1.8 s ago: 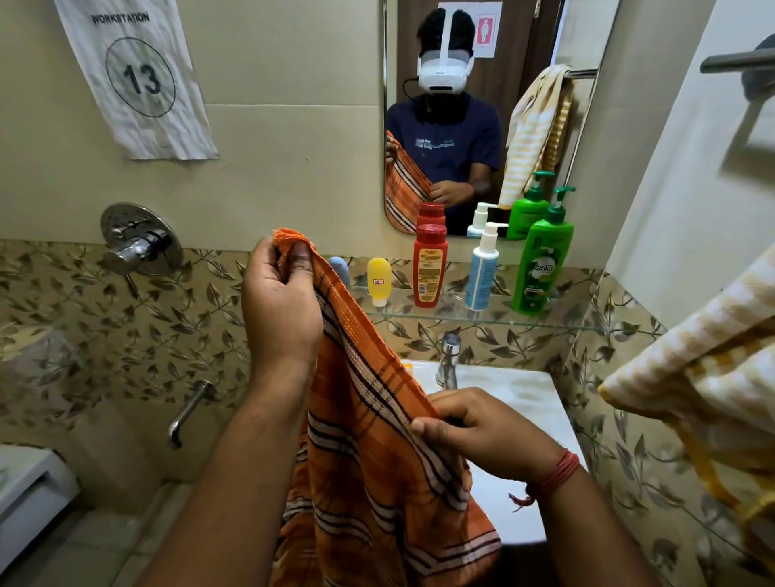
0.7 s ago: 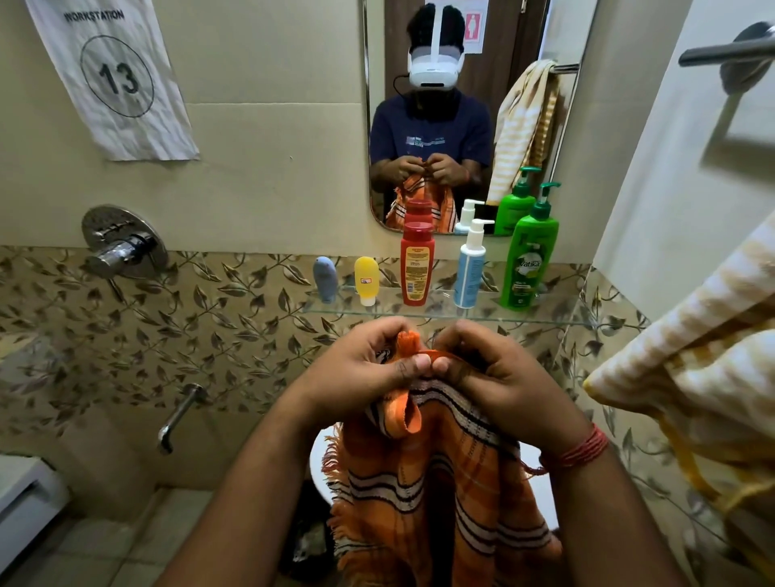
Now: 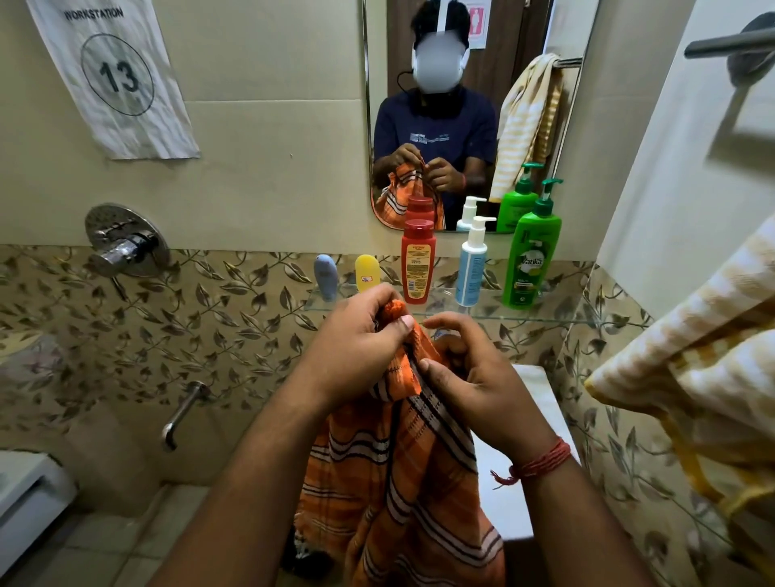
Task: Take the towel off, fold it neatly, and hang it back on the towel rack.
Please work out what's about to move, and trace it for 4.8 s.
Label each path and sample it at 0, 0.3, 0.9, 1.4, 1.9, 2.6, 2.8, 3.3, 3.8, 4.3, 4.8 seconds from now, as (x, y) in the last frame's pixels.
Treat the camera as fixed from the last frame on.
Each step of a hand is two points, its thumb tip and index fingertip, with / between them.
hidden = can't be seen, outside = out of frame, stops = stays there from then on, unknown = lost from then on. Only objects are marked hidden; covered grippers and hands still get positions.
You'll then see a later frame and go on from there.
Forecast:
orange striped towel: (402, 466) (396, 454) (394, 445) (398, 465) (430, 492) (379, 446) (378, 445) (387, 454) (393, 479) (390, 468) (407, 465)
left hand: (410, 312)/(406, 319) (350, 274)/(351, 283) (256, 261)/(259, 271) (326, 283)/(321, 279) (429, 367)/(430, 361) (302, 297)/(306, 301) (299, 294)/(302, 300) (318, 276)/(317, 282) (370, 279)/(402, 283) (396, 344)/(397, 340) (388, 339)/(391, 334)
right hand: (422, 363)/(420, 330) (429, 368)/(428, 358) (460, 374)/(453, 381) (444, 378)/(448, 394) (426, 357)/(429, 367) (484, 359)/(493, 366) (481, 350)/(492, 362) (498, 346)/(479, 326) (392, 362)/(383, 356) (413, 357)/(404, 351) (419, 370)/(409, 366)

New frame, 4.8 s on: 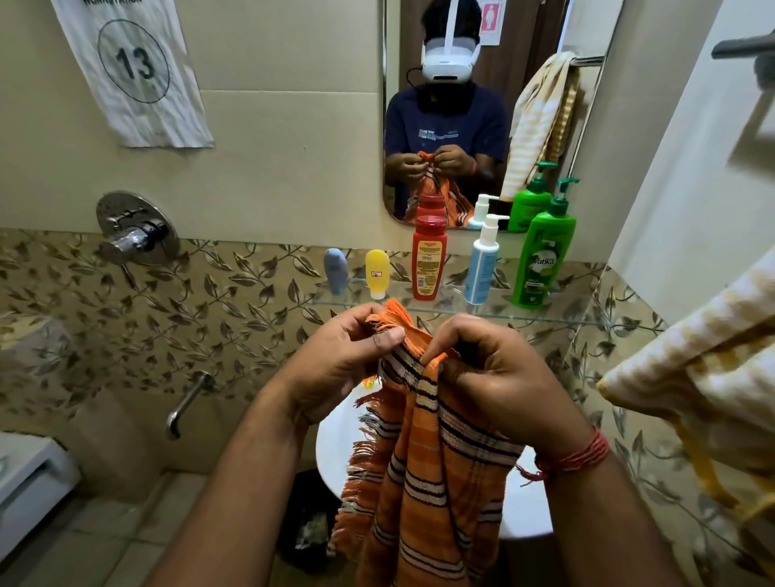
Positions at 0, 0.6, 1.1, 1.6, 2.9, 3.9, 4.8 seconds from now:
orange striped towel: (421, 460) (420, 468) (420, 475) (443, 493) (377, 500) (412, 491) (429, 446)
left hand: (405, 334)/(407, 329) (419, 342)/(433, 337) (437, 333)/(436, 329) (427, 334)/(449, 328) (306, 267)/(334, 270) (240, 312)/(266, 319) (264, 286)/(273, 279)
right hand: (435, 366)/(425, 361) (444, 365)/(436, 361) (443, 347)/(436, 342) (424, 324)/(438, 332) (407, 463)/(400, 458) (557, 410)/(568, 418) (597, 325)/(620, 296)

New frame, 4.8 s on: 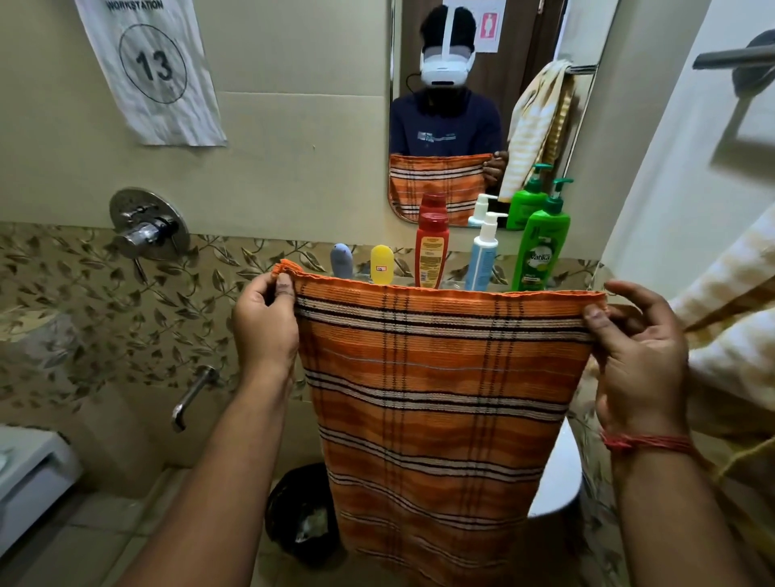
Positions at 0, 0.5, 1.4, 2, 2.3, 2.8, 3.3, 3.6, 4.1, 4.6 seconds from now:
orange striped towel: (436, 418) (422, 424) (430, 423) (402, 447) (415, 453) (428, 457) (408, 459) (385, 439) (404, 420) (421, 407)
left hand: (282, 273)/(290, 267) (317, 263)/(327, 272) (293, 275)/(301, 278) (372, 279)/(381, 284) (416, 300)/(425, 305) (414, 307)/(431, 316) (393, 298)/(411, 306) (366, 289)/(382, 294) (339, 281)/(358, 284) (351, 271)/(371, 274)
right hand: (589, 308)/(608, 281) (538, 327)/(526, 314) (568, 333)/(549, 323) (462, 366)/(455, 364) (428, 327)/(430, 325) (422, 319)/(433, 320) (397, 371)/(405, 343) (417, 414)/(426, 401) (450, 369)/(452, 351) (483, 331)/(490, 322)

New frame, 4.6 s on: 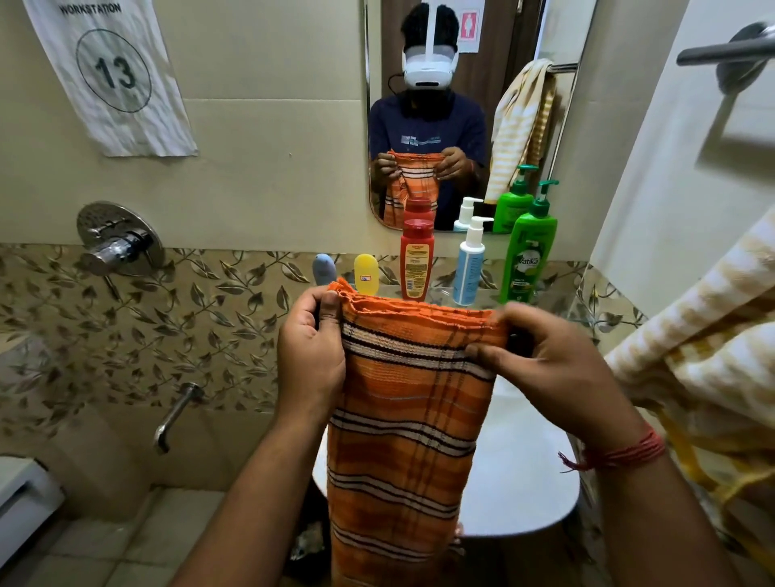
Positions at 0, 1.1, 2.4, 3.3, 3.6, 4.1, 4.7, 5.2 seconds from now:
orange striped towel: (406, 436) (440, 416) (421, 417) (412, 396) (410, 406) (428, 436) (416, 451) (414, 444)
left hand: (326, 288)/(348, 291) (363, 268)/(355, 263) (436, 284)/(420, 225) (479, 163)/(469, 157) (456, 168)/(440, 178) (439, 351)/(418, 312) (382, 368)/(402, 355) (360, 352)/(385, 329)
right hand: (470, 351)/(477, 340) (505, 289)/(525, 252) (451, 269)/(459, 231) (413, 406)/(411, 382) (404, 448)/(402, 424) (445, 428)/(429, 399) (435, 466)/(430, 437) (531, 452)/(519, 441)

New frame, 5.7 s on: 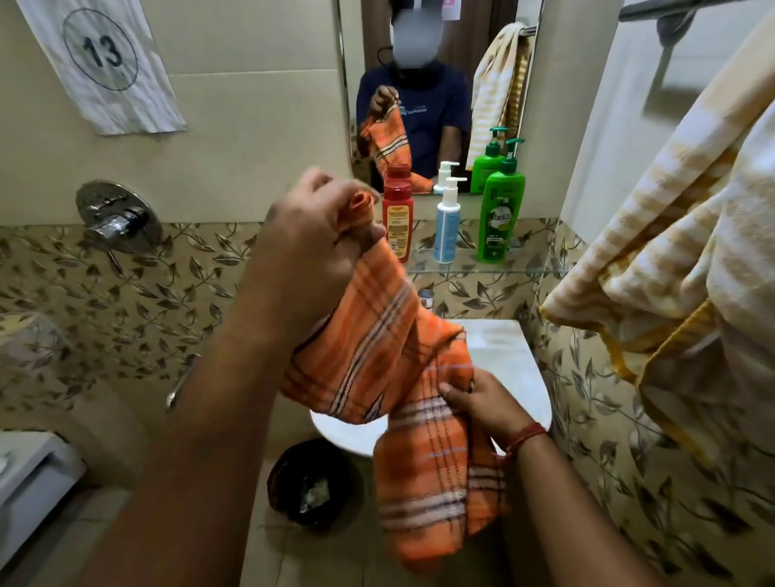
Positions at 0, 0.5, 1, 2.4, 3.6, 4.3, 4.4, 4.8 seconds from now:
orange striped towel: (400, 375) (366, 403) (384, 397) (389, 335) (408, 347) (409, 355) (407, 358) (405, 376)
left hand: (381, 224)/(371, 198) (434, 262)/(443, 244) (404, 301)/(392, 295) (371, 274)/(378, 256) (373, 284)/(395, 266) (381, 292)/(385, 278) (383, 287)/(379, 270) (384, 289)/(380, 278)
right hand: (440, 390)/(432, 382) (433, 298)/(411, 284) (409, 287)/(404, 268) (431, 252)/(437, 219) (439, 266)/(448, 230) (434, 282)/(430, 254) (428, 304)/(427, 264) (437, 289)/(430, 274)

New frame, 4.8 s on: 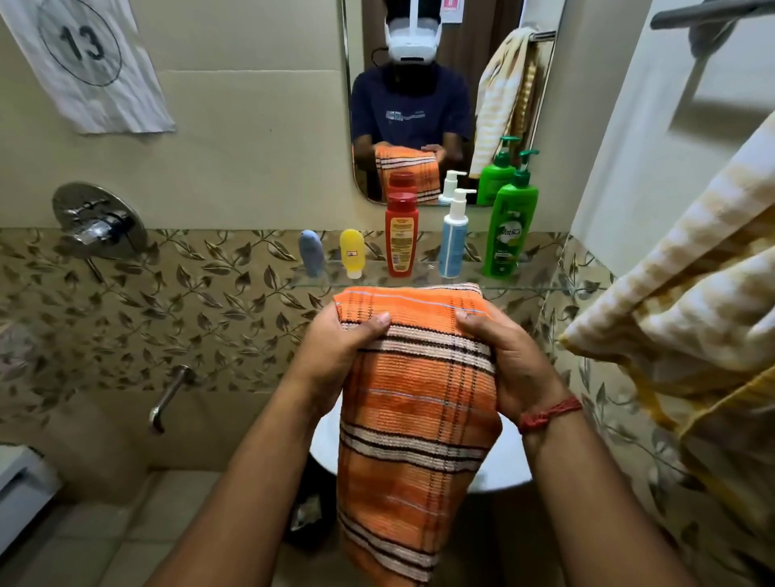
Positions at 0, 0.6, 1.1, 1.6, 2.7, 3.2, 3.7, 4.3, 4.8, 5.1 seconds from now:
orange striped towel: (414, 418) (418, 388) (428, 371) (469, 334) (667, 71) (689, 108) (679, 128) (702, 132) stops
left hand: (392, 319)/(387, 305) (387, 296)/(351, 277) (400, 294)/(397, 262) (430, 224)/(415, 218) outside outside outside outside/(762, 5) outside outside
right hand: (451, 319)/(441, 299) (445, 322)/(473, 269) (472, 311)/(469, 288) (513, 235)/(544, 216) outside outside (681, 44)/(710, 58) (672, 42)/(738, 27) (707, 53)/outside (718, 54)/outside

